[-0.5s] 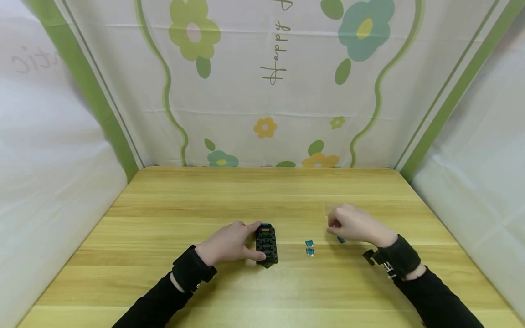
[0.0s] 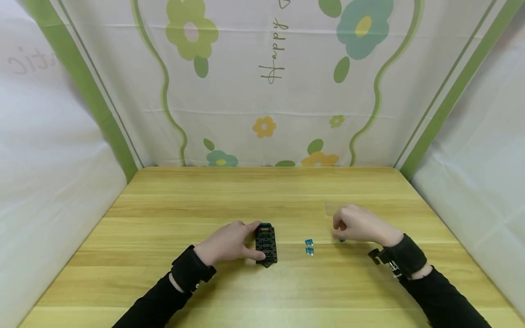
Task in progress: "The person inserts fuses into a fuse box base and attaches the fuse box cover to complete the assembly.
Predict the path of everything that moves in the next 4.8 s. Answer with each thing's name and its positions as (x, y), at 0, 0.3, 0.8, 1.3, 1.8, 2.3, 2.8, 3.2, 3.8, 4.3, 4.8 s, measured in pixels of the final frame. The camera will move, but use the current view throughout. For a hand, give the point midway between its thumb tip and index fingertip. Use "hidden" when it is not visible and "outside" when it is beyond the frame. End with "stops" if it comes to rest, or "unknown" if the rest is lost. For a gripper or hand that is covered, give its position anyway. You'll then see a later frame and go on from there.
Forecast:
small blue blade fuse: (341, 239) (339, 235) (339, 237) (338, 235) hidden hidden hidden (326, 223) (323, 221) (316, 222) (305, 224)
right hand: (339, 235) (341, 240) (346, 240) (344, 237) (343, 235) (340, 236) (330, 235) (325, 229) (323, 225) (316, 226) (306, 230)

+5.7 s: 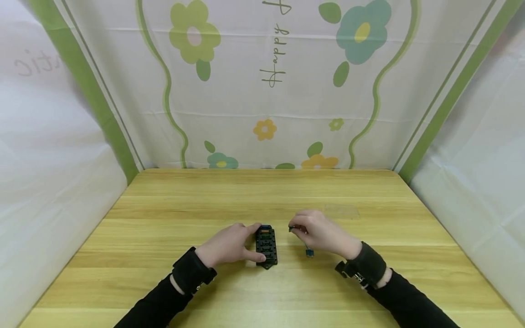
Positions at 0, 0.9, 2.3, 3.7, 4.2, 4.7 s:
small blue blade fuse: (291, 229) (271, 231) (263, 240) stops
right hand: (290, 233) (270, 236) (264, 246) stops

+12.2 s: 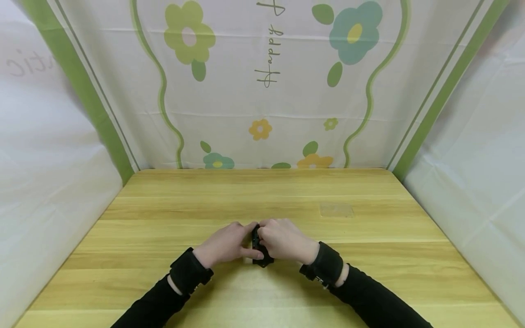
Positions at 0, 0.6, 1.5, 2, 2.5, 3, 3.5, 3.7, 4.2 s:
right hand: (264, 245) (264, 246) (263, 246) (263, 247) (267, 242) (287, 234) (301, 237) (302, 239) (304, 245)

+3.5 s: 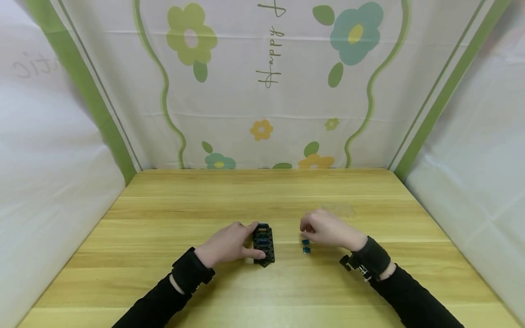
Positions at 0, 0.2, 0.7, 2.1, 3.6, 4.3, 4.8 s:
small blue blade fuse: (306, 242) (306, 242) (306, 244) (304, 242) (304, 237) (301, 224) (300, 224)

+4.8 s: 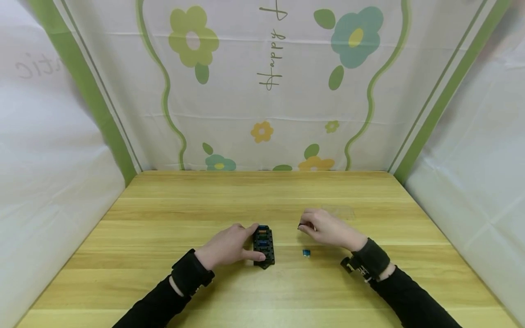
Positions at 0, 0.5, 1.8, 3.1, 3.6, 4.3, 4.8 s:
small blue blade fuse: (300, 226) (297, 228) (287, 236) (269, 240) (264, 244) stops
right hand: (301, 232) (297, 234) (287, 240) (269, 244) (264, 248) stops

